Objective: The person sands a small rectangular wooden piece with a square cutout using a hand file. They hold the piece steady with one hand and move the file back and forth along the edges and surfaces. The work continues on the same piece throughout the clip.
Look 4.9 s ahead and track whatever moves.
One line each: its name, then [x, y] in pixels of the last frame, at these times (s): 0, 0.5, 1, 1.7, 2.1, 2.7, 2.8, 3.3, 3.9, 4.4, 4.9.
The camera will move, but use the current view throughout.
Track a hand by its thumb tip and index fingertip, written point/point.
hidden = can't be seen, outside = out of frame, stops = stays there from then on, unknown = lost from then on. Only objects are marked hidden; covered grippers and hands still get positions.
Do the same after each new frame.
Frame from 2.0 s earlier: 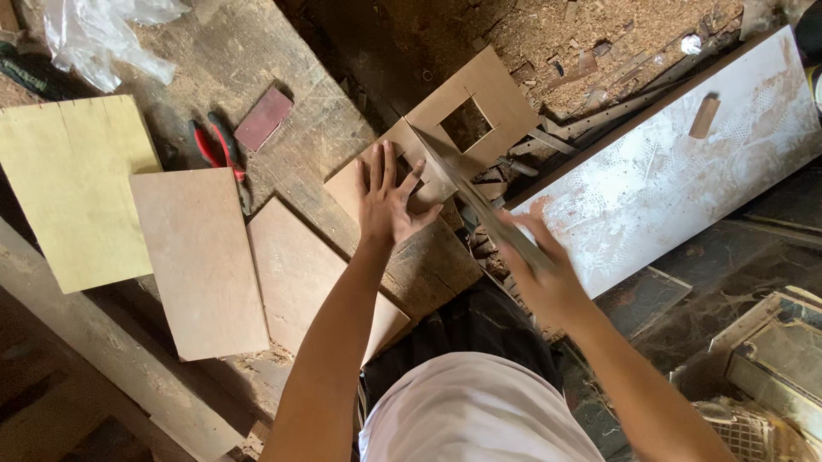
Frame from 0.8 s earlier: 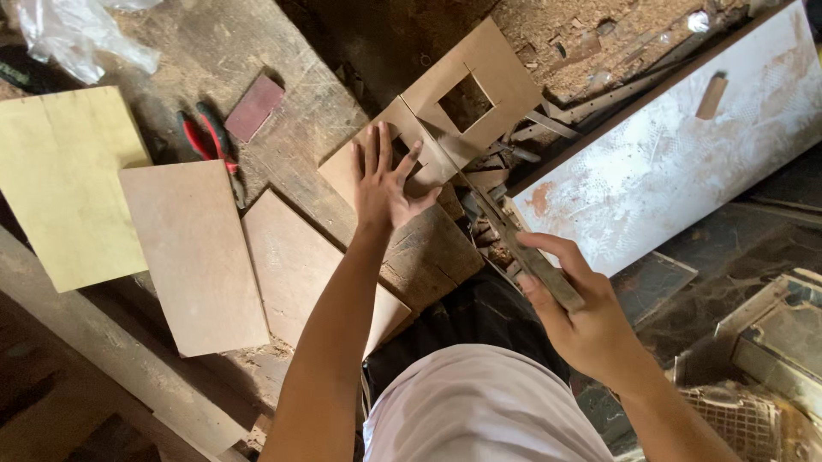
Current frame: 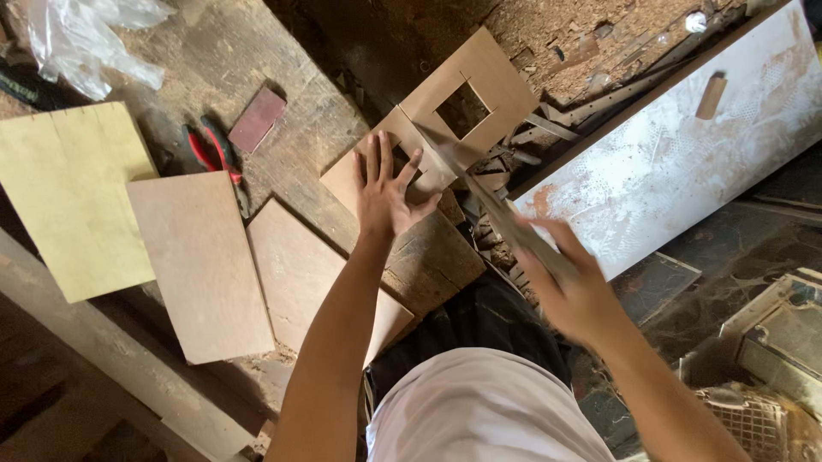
hand saw with wooden handle: [489, 203] [503, 221] [440, 160] [461, 179] [447, 160] [466, 183] [429, 137] [509, 223] [522, 244] [489, 210] [434, 128]
right hand: [523, 259]/[517, 228] [538, 286]/[532, 254] [453, 202]/[451, 176] [485, 222]/[479, 195] [456, 195]/[454, 173] [486, 226]/[480, 204] [445, 167]/[439, 145] [537, 280]/[535, 247] [554, 312]/[554, 277] [508, 257]/[503, 226] [447, 166]/[445, 137]

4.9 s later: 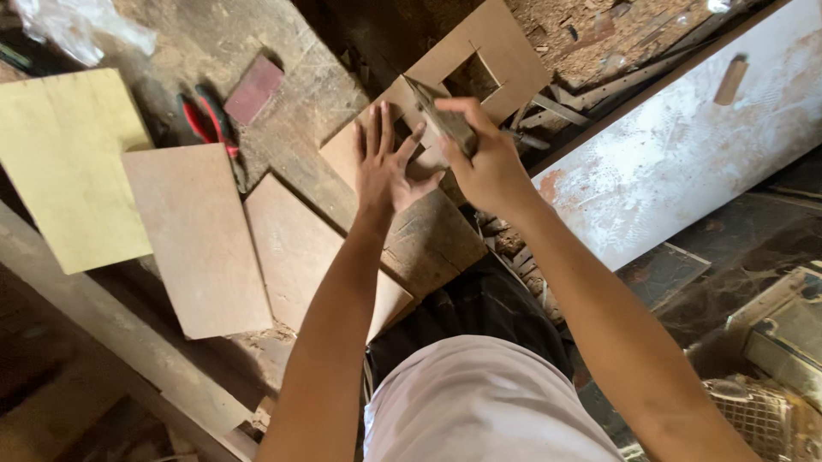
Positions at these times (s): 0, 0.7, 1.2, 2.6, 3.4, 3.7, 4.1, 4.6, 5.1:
hand saw with wooden handle: [428, 107] [429, 122] [439, 130] [440, 144] [417, 107] [511, 202] [412, 102] [444, 140] [503, 199]
left hand: [442, 181]/[419, 129] [445, 176]/[421, 125] [443, 179]/[423, 124] [440, 172]/[415, 123] stops
right hand: [441, 147]/[439, 116] [440, 157]/[441, 131] [452, 161]/[447, 135] [452, 178]/[446, 154] [444, 148]/[443, 122] [544, 275]/[539, 237] [434, 139]/[432, 114] [455, 173]/[447, 154] [533, 265]/[532, 230]

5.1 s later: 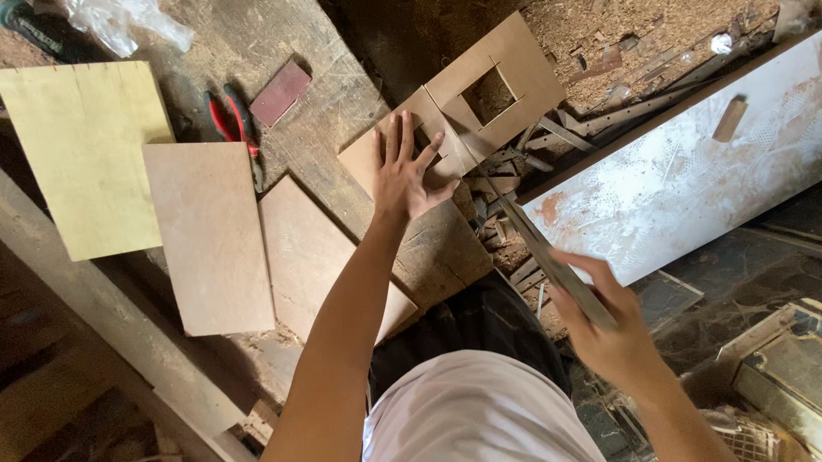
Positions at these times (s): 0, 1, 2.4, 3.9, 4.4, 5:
hand saw with wooden handle: [520, 223] [468, 152] [483, 184] [450, 134] [492, 191] [509, 210]
right hand: [545, 290]/[546, 256] [487, 193]/[486, 168] [497, 222]/[506, 227] [461, 171]/[463, 185] [506, 234]/[504, 240] [529, 255]/[527, 265]

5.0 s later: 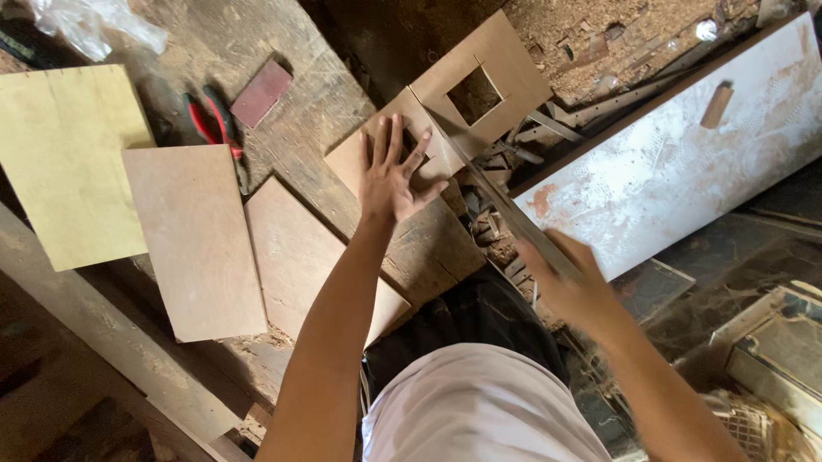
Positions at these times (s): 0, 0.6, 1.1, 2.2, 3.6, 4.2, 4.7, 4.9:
hand saw with wooden handle: [498, 203] [524, 208] [506, 199] [456, 138] [484, 186] [475, 170] [449, 122] [481, 174]
right hand: [519, 248]/[519, 258] [558, 253]/[566, 260] [532, 251]/[528, 248] [460, 171]/[458, 175] [505, 229]/[497, 216] [484, 207]/[483, 205] [461, 156]/[470, 178] [502, 215]/[501, 226]

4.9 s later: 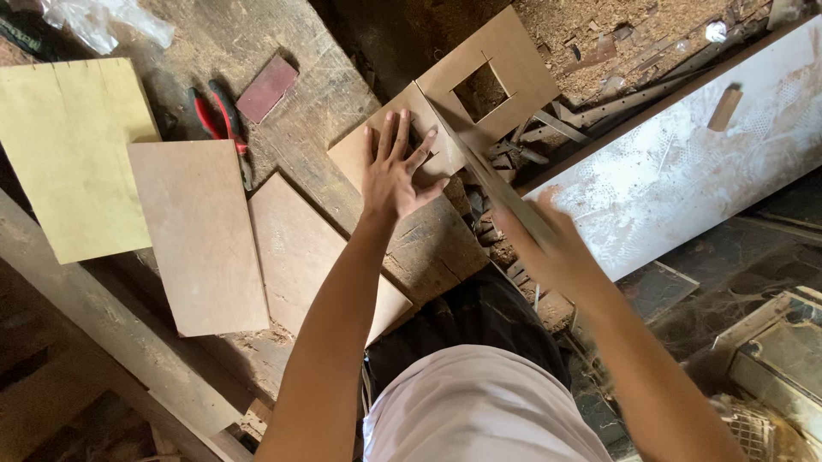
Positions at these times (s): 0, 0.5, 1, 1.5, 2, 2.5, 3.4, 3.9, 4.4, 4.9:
hand saw with wooden handle: [487, 177] [455, 125] [492, 180] [529, 229] [511, 204] [473, 137] [464, 148] [485, 177] [458, 125] [478, 151]
right hand: [507, 219]/[506, 230] [469, 164]/[478, 187] [499, 212]/[499, 222] [558, 279]/[549, 275] [522, 237]/[522, 254] [490, 163]/[500, 187] [483, 189]/[484, 158] [503, 230]/[505, 190] [473, 169]/[475, 141] [495, 177]/[496, 148]

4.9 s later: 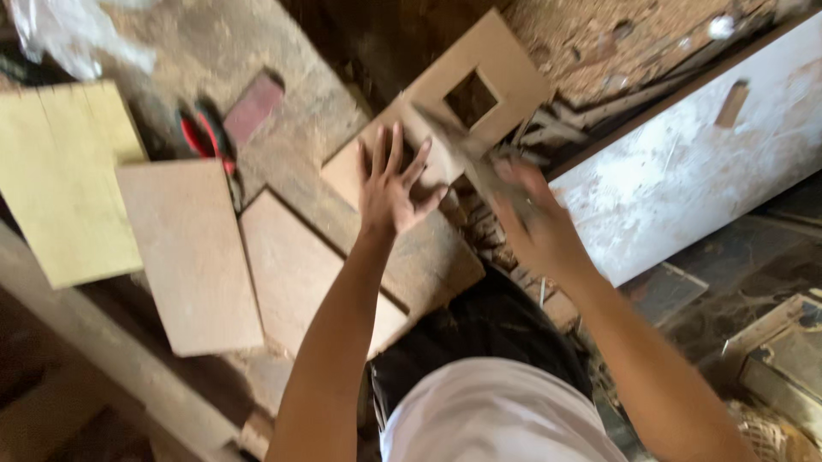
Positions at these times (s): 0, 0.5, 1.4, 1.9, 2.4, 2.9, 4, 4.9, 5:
hand saw with wooden handle: [477, 171] [512, 219] [447, 133] [476, 176] [524, 233] [509, 222] [453, 143] [545, 243] [545, 240]
right hand: [495, 197]/[495, 167] [533, 266]/[538, 231] [465, 175]/[463, 149] [491, 210]/[492, 184] [552, 289]/[556, 254] [538, 279]/[538, 245] [472, 187]/[477, 161] [586, 311]/[589, 272] [582, 298]/[584, 262]

